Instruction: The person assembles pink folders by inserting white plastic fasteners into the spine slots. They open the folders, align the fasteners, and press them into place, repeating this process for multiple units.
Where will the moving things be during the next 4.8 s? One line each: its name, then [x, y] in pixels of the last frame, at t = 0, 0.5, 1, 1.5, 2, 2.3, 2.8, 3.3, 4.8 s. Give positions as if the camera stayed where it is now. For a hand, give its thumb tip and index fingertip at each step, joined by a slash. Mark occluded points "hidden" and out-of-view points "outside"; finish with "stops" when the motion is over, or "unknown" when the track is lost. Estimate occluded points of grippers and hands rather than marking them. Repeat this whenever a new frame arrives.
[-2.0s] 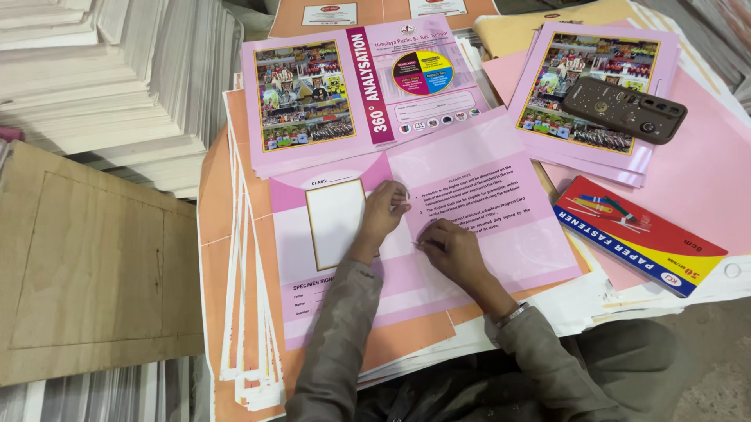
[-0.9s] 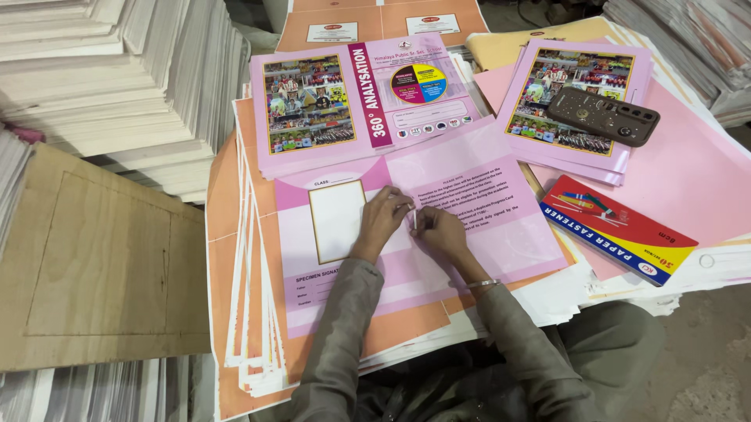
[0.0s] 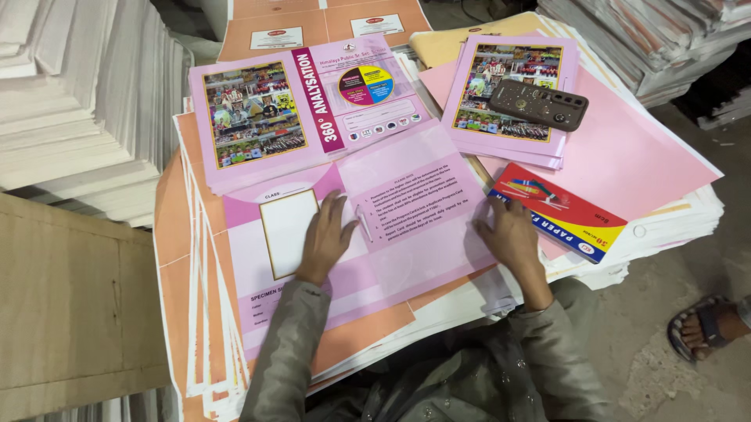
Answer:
pink folder: [364, 232] [338, 239] [334, 233] [371, 232] stops
white flat fastener bar: hidden hidden [453, 202] [557, 205] [372, 214] [367, 213] [369, 215] [366, 219] [370, 223]
red paper fastener box: [559, 211] [559, 211] [556, 219] [533, 222] stops
left hand: [357, 223]/[343, 198] [392, 274]/[365, 241] [396, 281]/[366, 242] [424, 307]/[395, 252] [361, 212]/[361, 203] [361, 208]/[363, 202] [361, 207]/[363, 200] [363, 217]/[367, 189] [362, 217]/[369, 208]
right hand: [478, 224]/[491, 200] [454, 202]/[448, 196] [464, 214]/[471, 210] [553, 230]/[558, 221] [381, 229]/[378, 216] [373, 232]/[369, 216] [374, 232]/[369, 217] [375, 226]/[372, 212] [374, 238]/[376, 238]

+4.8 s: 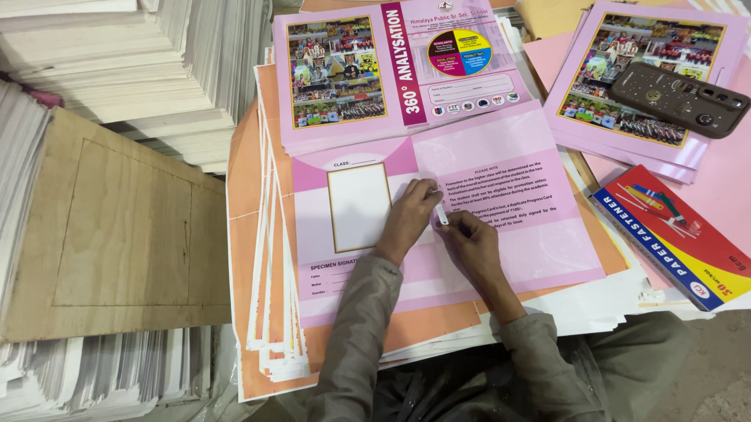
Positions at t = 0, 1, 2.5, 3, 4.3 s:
left hand: [431, 203]/[440, 195] [428, 204]/[426, 171] [417, 206]/[422, 175] [421, 203]/[426, 196] [439, 219]/[419, 171]
right hand: [443, 227]/[445, 228] [436, 237]/[447, 233] [447, 216]/[436, 213] [435, 201]/[436, 194] [432, 194]/[435, 192]

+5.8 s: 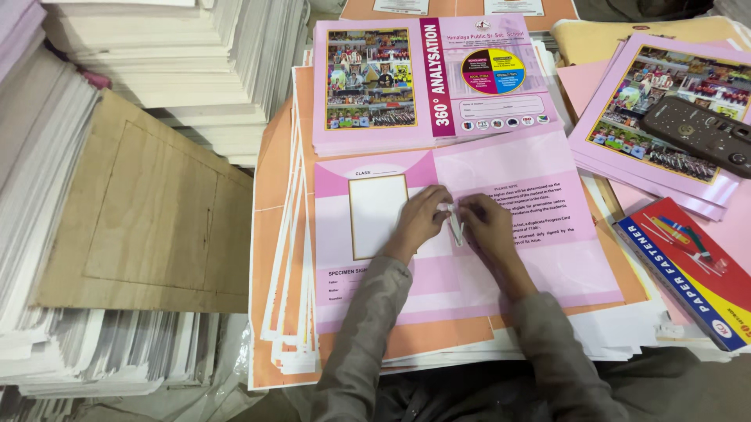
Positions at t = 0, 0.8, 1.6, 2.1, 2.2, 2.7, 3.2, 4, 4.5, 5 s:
left hand: [447, 214]/[447, 200] [454, 221]/[452, 199] [449, 221]/[452, 201] [451, 219]/[451, 189] [451, 220]/[451, 185] [450, 219]/[453, 182] [448, 217]/[453, 185] [449, 222]/[458, 190] [456, 239]/[459, 201] [448, 224]/[445, 189]
right hand: [462, 212]/[460, 209] [456, 245]/[465, 235] [457, 231]/[461, 225] [454, 225]/[463, 218] [453, 226]/[461, 211] [455, 226]/[464, 210] [455, 226]/[459, 218] [463, 222]/[462, 217] [464, 231]/[466, 226] [465, 217]/[463, 200]

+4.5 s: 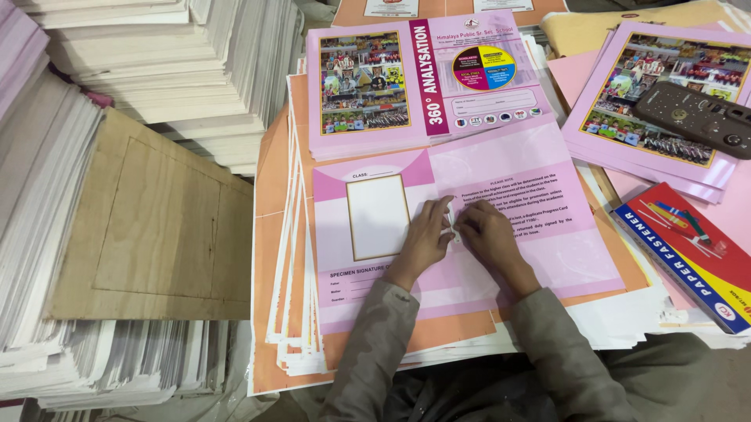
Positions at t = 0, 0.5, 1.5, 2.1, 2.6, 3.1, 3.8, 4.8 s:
pink folder: [461, 225] [461, 225] [461, 225] [461, 225] [461, 225] [461, 225] [450, 228] [380, 243]
left hand: [451, 235]/[452, 198] [444, 221]/[438, 187] [447, 226]/[447, 190] [447, 228]/[448, 191] [451, 230]/[448, 191] [440, 221]/[441, 191] [426, 213]/[424, 193] [437, 241]/[438, 213]
right hand: [459, 227]/[460, 222] [459, 213]/[457, 196] [458, 229]/[457, 217] [459, 225]/[453, 215] [458, 234]/[459, 216] [463, 234]/[458, 222] [584, 226]/[602, 210] [419, 269]/[427, 247]

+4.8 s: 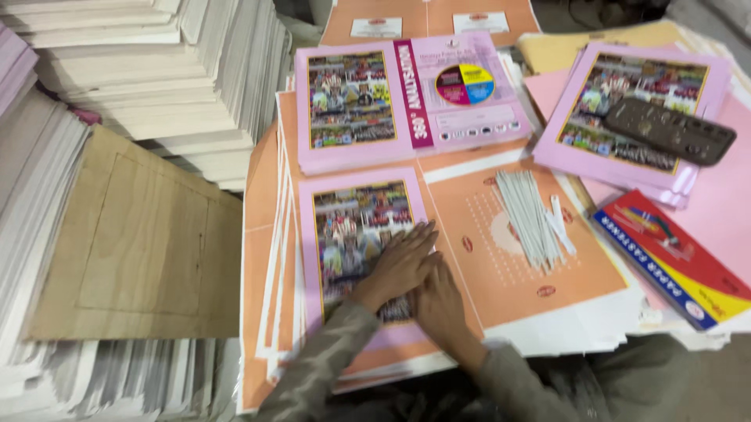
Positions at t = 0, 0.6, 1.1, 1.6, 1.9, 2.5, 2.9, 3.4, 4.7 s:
pink folder: [370, 260] [371, 262] [375, 262] [373, 263] [370, 265] [478, 152] [582, 101] [633, 120] [621, 126]
white fastener prong strip: hidden [428, 248] [431, 243] [430, 249] [464, 223] [573, 140] [669, 108] hidden [694, 125]
phone in brown case: [669, 131] [669, 131] [669, 131] [669, 131] [669, 131] [669, 131] [672, 134] outside [670, 178]
left hand: [427, 257]/[427, 230] [415, 185]/[407, 170] [434, 319]/[408, 277] [434, 319]/[409, 277] [424, 309]/[399, 271] [427, 251]/[393, 210] [510, 147]/[495, 109] [562, 147]/[547, 117] [419, 235]/[410, 216]
right hand: [409, 286]/[416, 264] [436, 294]/[424, 284] [437, 279]/[436, 272] [382, 180]/[393, 162] [412, 238]/[429, 209] [581, 164]/[575, 151] [649, 162]/[703, 104] outside [661, 205]/[705, 160]

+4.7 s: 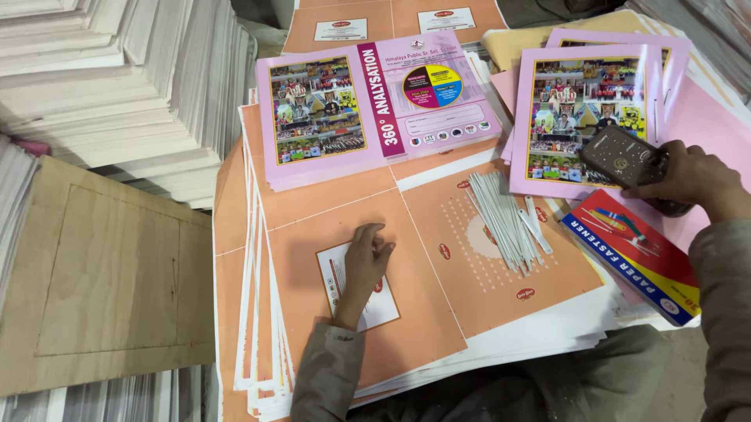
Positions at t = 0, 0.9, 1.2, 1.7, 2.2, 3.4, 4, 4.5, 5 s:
pink folder: [587, 120] [601, 97] [600, 104] [618, 93] [628, 110] stops
white fastener prong strip: [656, 117] [671, 104] [675, 92] [692, 85] [706, 87] hidden hidden hidden hidden
phone in brown case: [636, 169] [630, 156] [644, 153] [656, 154] [660, 161] stops
stack of folded pink folders: [604, 100] [606, 100] [602, 107] [617, 98] [625, 115] stops
pink folder: [374, 103] [374, 103] [374, 103] [374, 103] [374, 103] [386, 106] [389, 102] [382, 59] [305, 194]
left hand: [393, 244]/[383, 225] [521, 171]/[513, 127] [543, 166]/[531, 135] [562, 163]/[544, 127] [354, 201]/[329, 177] [341, 193]/[315, 172] [343, 192]/[316, 172] [383, 183]/[312, 149] [250, 273]/[252, 247]
right hand: [628, 198]/[668, 151] [621, 182]/[661, 145] [648, 168]/[667, 131] [658, 172]/[668, 127] [521, 130]/[520, 128] [472, 135]/[516, 122] [498, 102]/[502, 99] [477, 22]/[479, 19] [362, 268]/[336, 213]

